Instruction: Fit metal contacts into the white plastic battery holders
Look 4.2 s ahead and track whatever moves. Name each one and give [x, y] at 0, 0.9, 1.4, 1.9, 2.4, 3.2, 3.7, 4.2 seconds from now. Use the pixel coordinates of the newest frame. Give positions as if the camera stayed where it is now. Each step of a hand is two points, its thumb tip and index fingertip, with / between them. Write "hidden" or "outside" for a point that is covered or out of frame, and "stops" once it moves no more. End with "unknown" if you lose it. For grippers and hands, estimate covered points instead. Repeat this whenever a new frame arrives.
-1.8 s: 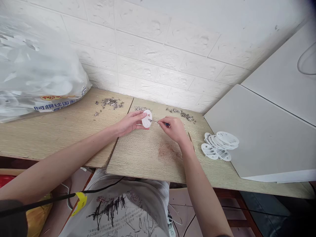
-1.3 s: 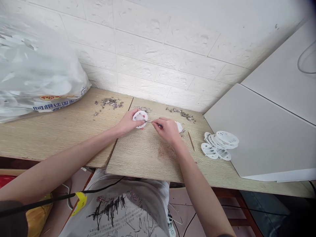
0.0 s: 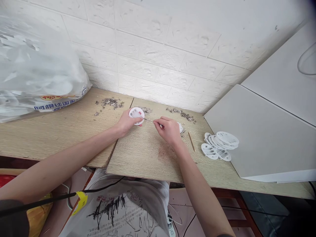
small thin screwdriver: [155, 122] [154, 123] [157, 120] [156, 122] [156, 122] [154, 123] [153, 123] [159, 116]
right hand: [156, 121]/[153, 125] [156, 122]/[154, 127] [158, 120]/[155, 123] [157, 121]/[156, 126] [158, 121]/[155, 126] [157, 122]/[155, 128] [155, 123]/[153, 128] [162, 118]/[158, 117]

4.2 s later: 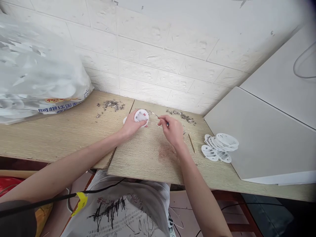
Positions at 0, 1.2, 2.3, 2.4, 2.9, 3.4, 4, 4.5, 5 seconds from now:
round white plastic battery holder: [142, 118] [143, 120] stops
small thin screwdriver: [159, 118] [154, 126] [155, 127] [155, 127] [153, 128] stops
left hand: [147, 122]/[145, 115] [146, 124]/[145, 119] [147, 124]/[145, 119] [146, 124]/[146, 119] [145, 125]/[146, 121] [145, 128]/[147, 122] [147, 126]/[145, 122] stops
right hand: [162, 120]/[158, 119] [153, 126]/[147, 126] [154, 126]/[147, 128] [154, 126]/[147, 127] [154, 128]/[147, 129] [155, 130]/[147, 132] [153, 126]/[147, 128] [155, 128]/[148, 130] [156, 130]/[148, 130]

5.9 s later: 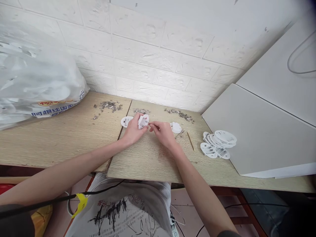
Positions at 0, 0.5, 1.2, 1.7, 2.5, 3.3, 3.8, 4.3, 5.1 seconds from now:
round white plastic battery holder: [144, 122] [145, 123] [144, 125] [144, 125] [140, 117] [137, 117] [142, 125] [132, 149] [130, 153]
small thin screwdriver: [154, 126] [154, 127] [151, 129] [152, 127] [156, 122] [147, 121] [154, 117] [157, 117] [152, 118]
left hand: [148, 126]/[145, 119] [149, 128]/[147, 120] [147, 131]/[145, 123] [146, 131]/[143, 123] [143, 114]/[143, 114] [139, 117]/[142, 116] [140, 119]/[142, 119] [134, 145]/[132, 147] [131, 148]/[132, 146]
right hand: [152, 125]/[149, 130] [152, 127]/[148, 131] [152, 129]/[149, 134] [150, 131]/[148, 135] [150, 120]/[148, 123] [142, 118]/[141, 119] [149, 113]/[146, 115] [153, 112]/[150, 115] [149, 114]/[147, 116]

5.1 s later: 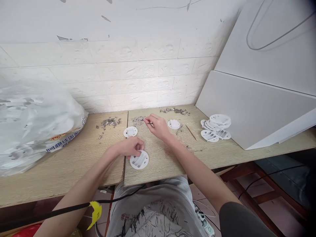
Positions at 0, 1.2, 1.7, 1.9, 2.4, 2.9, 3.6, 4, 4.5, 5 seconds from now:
round white plastic battery holder: [139, 159] [145, 141] [143, 134] [142, 134] [142, 134] [141, 134] [140, 132] [139, 125] [136, 126] [137, 130]
small thin screwdriver: [150, 123] hidden hidden hidden hidden hidden hidden [154, 121] [158, 122] [152, 122]
small metal battery contact: hidden hidden [172, 109] [172, 109] [172, 109] [172, 110] [167, 110] [144, 121] [145, 120] [139, 126]
left hand: [139, 155]/[140, 153] [146, 137]/[146, 131] [143, 130]/[143, 126] [142, 129]/[142, 126] [142, 129]/[142, 127] [142, 130]/[142, 127] [138, 130]/[139, 126] [140, 126]/[140, 125] [134, 126]/[136, 124] [140, 128]/[141, 127]
right hand: [146, 120]/[145, 123] [179, 115]/[175, 111] [177, 116]/[174, 111] [177, 117]/[172, 112] [176, 117]/[171, 112] [175, 116]/[171, 114] [168, 109]/[167, 111] [145, 122]/[145, 123] [145, 121]/[145, 119] [139, 129]/[141, 127]

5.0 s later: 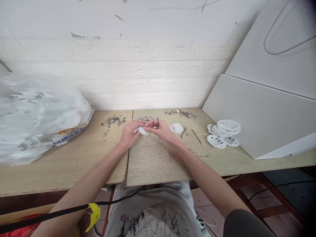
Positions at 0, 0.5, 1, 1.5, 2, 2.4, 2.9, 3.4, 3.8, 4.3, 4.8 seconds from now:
round white plastic battery holder: [143, 130] [141, 128] [141, 129] [142, 125] [146, 132] [147, 132] [146, 133] [147, 136] [146, 134] [146, 134] [146, 136]
small thin screwdriver: [158, 123] [158, 123] [157, 124] [164, 125] [159, 122] [155, 124] hidden hidden hidden hidden [154, 125]
small metal battery contact: [145, 126] [144, 124] [143, 127] [152, 119] [148, 124] [147, 127] [147, 127] hidden hidden hidden hidden
left hand: [145, 128]/[146, 127] [143, 126]/[144, 126] [142, 125]/[144, 126] [141, 126]/[143, 122] [146, 128]/[147, 126] [148, 127]/[148, 128] stops
right hand: [145, 129]/[146, 128] [145, 127]/[145, 126] [144, 129]/[146, 130] [151, 119]/[153, 119] [149, 124]/[150, 124] [149, 127]/[149, 128] [149, 127]/[149, 129] [149, 130]/[148, 131] [148, 127]/[148, 128] [147, 128]/[148, 129] [148, 130]/[147, 126]

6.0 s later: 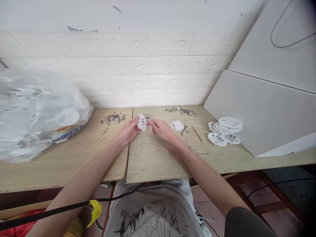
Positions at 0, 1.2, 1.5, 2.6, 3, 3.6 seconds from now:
left hand: [139, 115]/[144, 120] [144, 118]/[146, 121] [141, 117]/[144, 120] [146, 120]/[145, 122] [145, 120]/[145, 119] [144, 119]/[144, 120]
right hand: [150, 121]/[148, 128] [152, 124]/[152, 129] [154, 124]/[154, 129] [154, 128]/[152, 131] [152, 126]/[150, 130] [151, 125]/[151, 129]

